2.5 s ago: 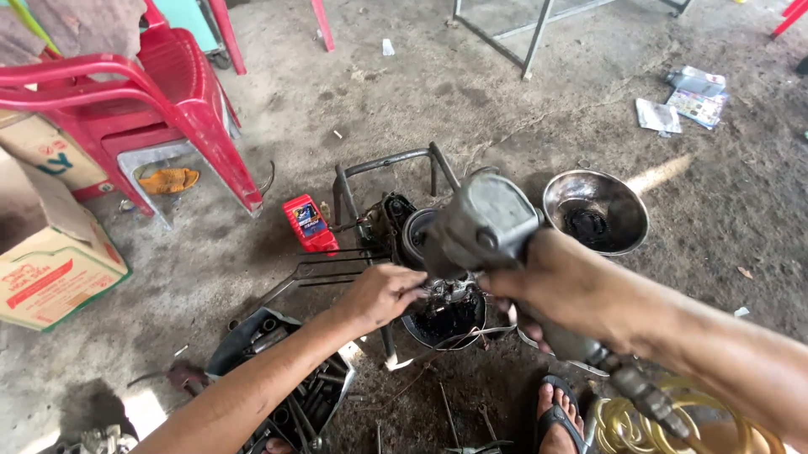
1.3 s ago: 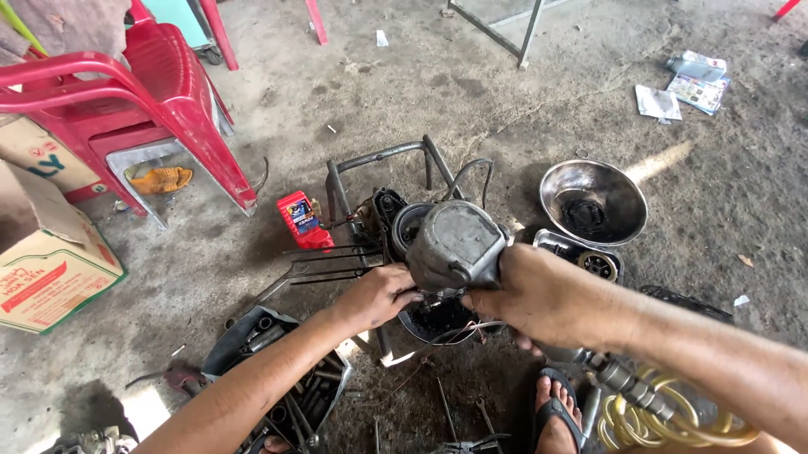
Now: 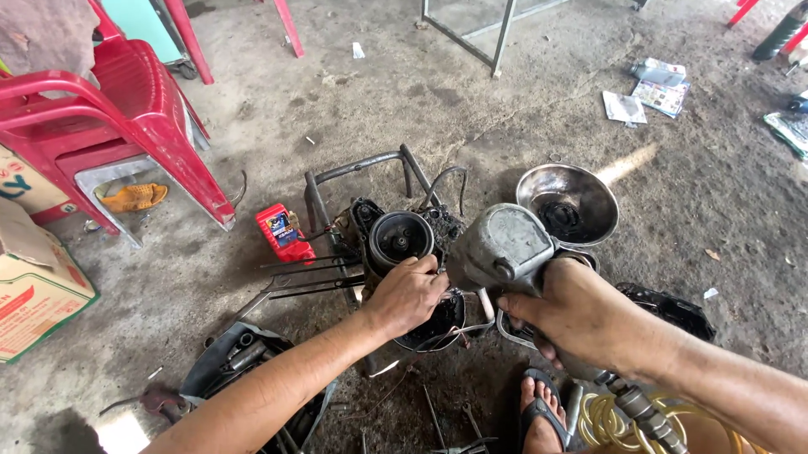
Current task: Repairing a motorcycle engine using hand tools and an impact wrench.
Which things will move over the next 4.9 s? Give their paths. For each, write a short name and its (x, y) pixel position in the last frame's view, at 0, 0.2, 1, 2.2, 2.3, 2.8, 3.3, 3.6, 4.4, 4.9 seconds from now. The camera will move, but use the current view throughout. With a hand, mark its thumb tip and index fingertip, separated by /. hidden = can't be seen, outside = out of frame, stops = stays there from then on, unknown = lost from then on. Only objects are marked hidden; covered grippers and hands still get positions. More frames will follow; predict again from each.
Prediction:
grey pneumatic impact wrench: (508, 256) (500, 260) (504, 250) (458, 304) (457, 281) (533, 229) (537, 231) (542, 217) (534, 213) (566, 213)
yellow coiled air hose: (631, 422) (624, 418) (640, 419) hidden hidden (670, 427) (665, 423) (666, 407) (663, 400) (663, 408)
left hand: (442, 287)/(437, 284) (443, 283)/(450, 269) (446, 293)/(446, 277) (428, 294)/(437, 292) (434, 284)/(443, 286) (434, 277)/(447, 262) (473, 258)/(469, 260) (473, 259)/(478, 248) (472, 259)/(470, 255) (464, 262)/(470, 252)
right hand: (496, 302)/(524, 329) (493, 306)/(522, 335) (495, 297)/(499, 298) (499, 346)/(501, 343) (490, 329)/(503, 338) (535, 275)/(528, 280) (537, 281)/(544, 291) (535, 259)/(544, 281) (533, 254)/(525, 261) (555, 251)/(545, 266)

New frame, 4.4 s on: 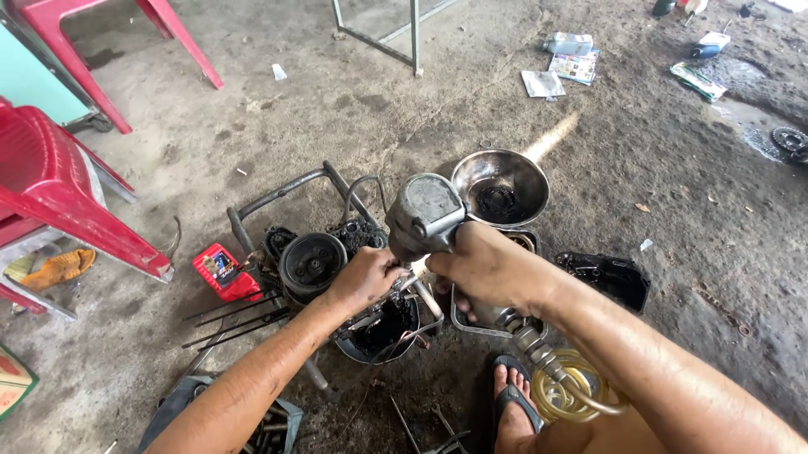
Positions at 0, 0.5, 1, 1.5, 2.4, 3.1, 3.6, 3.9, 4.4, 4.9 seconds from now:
grey pneumatic impact wrench: (428, 221) (460, 214) (405, 280) (464, 204) (424, 181) (415, 176) (417, 171) (430, 167) (389, 201) (448, 157)
yellow coiled air hose: (568, 386) (572, 392) (584, 431) (569, 401) (534, 348) (527, 349) (523, 348) (524, 347) (527, 354) (510, 343)
left hand: (406, 268)/(404, 264) (400, 271)/(405, 261) (401, 287)/(404, 265) (401, 260)/(407, 245) (395, 232)/(396, 226) (396, 236)/(396, 222) (396, 238)/(392, 223) (392, 236)/(393, 225) (391, 229)/(390, 230) (393, 223)/(399, 219)
right hand: (431, 263)/(431, 269) (454, 254)/(451, 270) (435, 323)/(446, 325) (459, 241)/(455, 264) (423, 217)/(429, 228) (410, 211)/(410, 218) (408, 203)/(409, 215) (423, 199)/(418, 199) (412, 239)/(416, 239) (434, 183)/(428, 192)

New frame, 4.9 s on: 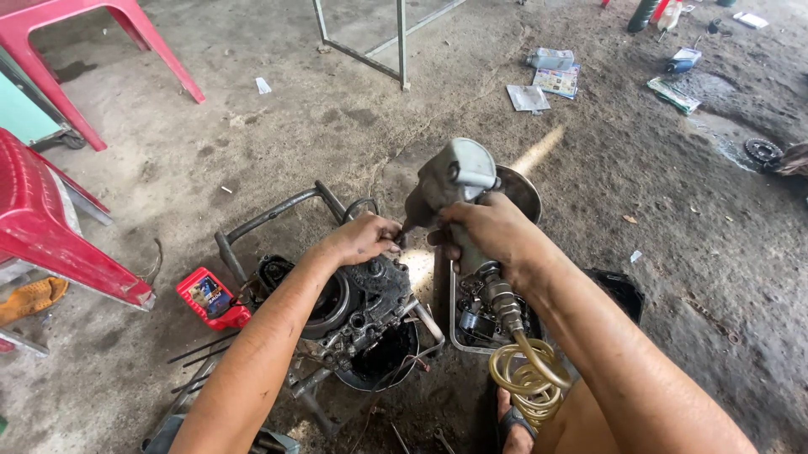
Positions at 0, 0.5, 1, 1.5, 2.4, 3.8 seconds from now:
grey pneumatic impact wrench: (454, 187) (414, 183) (385, 175) (399, 176) (384, 160) (318, 196)
yellow coiled air hose: (528, 381) (519, 360) (503, 352) (510, 362) (498, 363) (458, 379)
left hand: (391, 247)/(396, 241) (374, 243)/(373, 233) (370, 246)/(363, 234) (370, 249)/(369, 239) (344, 221)/(350, 212) (316, 270)/(320, 259)
right hand: (441, 214)/(433, 222) (411, 216)/(405, 212) (384, 208)/(385, 214) (394, 205)/(394, 212) (385, 203)/(383, 215) (320, 233)/(330, 246)

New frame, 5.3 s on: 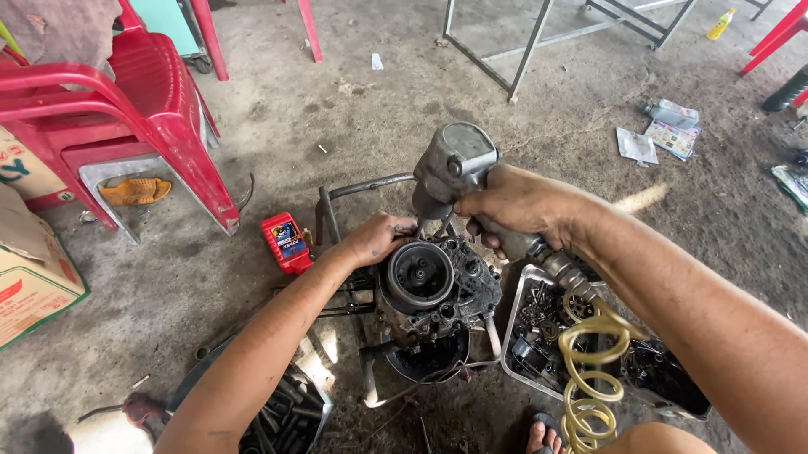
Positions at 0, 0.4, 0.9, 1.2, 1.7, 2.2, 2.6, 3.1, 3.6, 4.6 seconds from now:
grey pneumatic impact wrench: (454, 172) (487, 180) (461, 188) (462, 177) (597, 188) (685, 418) hidden hidden hidden hidden
yellow coiled air hose: (592, 381) (578, 401) (571, 404) (568, 403) (632, 409) hidden hidden hidden hidden hidden
bunch of long engine bolts: hidden hidden hidden hidden hidden hidden hidden hidden (402, 211) (366, 300)
left hand: (416, 243)/(422, 230) (418, 249)/(426, 239) (413, 238)/(418, 230) (414, 236)/(416, 224) (455, 182)/(464, 172) (407, 253)/(408, 240) (406, 252)/(405, 242) (407, 249)/(402, 239) (407, 209)/(410, 210) (379, 307)/(380, 293)
right hand: (455, 208)/(454, 214) (485, 203)/(481, 197) (466, 224)/(462, 226) (460, 216)/(457, 217) (601, 209)/(590, 225) (544, 427)/(548, 430) (532, 428)/(543, 432) (579, 369)/(587, 370) (469, 245)/(471, 240) (522, 248)/(511, 247)

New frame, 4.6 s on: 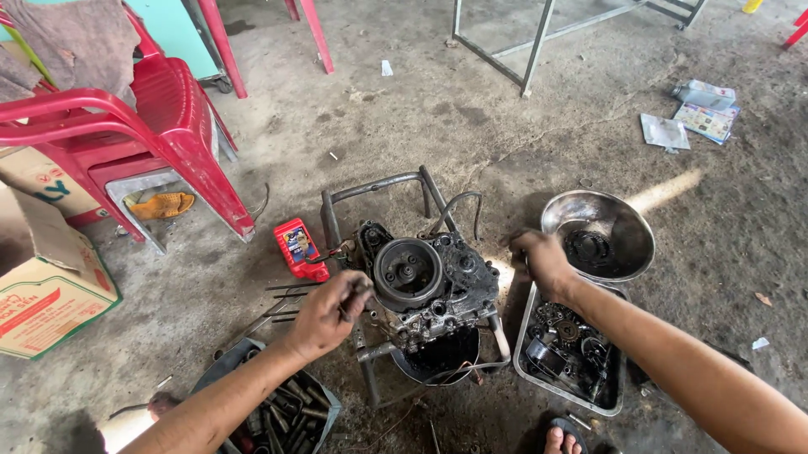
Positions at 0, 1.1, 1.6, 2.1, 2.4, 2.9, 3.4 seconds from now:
bunch of long engine bolts: (353, 295) (423, 349) (430, 363) (444, 333) (446, 323) (461, 307) hidden
long dark engine bolt: (521, 256) (490, 258) (491, 259) (496, 255) (496, 256) (501, 230) hidden
left hand: (367, 302)/(368, 288) (423, 335)/(424, 339) (434, 340)/(438, 347) (458, 335)/(444, 330) (437, 318)/(437, 324) (479, 311)/(474, 302) (480, 289)/(480, 286)
right hand: (518, 240)/(508, 241) (485, 263)/(490, 258) (490, 263)/(485, 256) (489, 261)/(490, 255) (489, 264)/(491, 256) (512, 236)/(504, 229) (532, 296)/(532, 305)

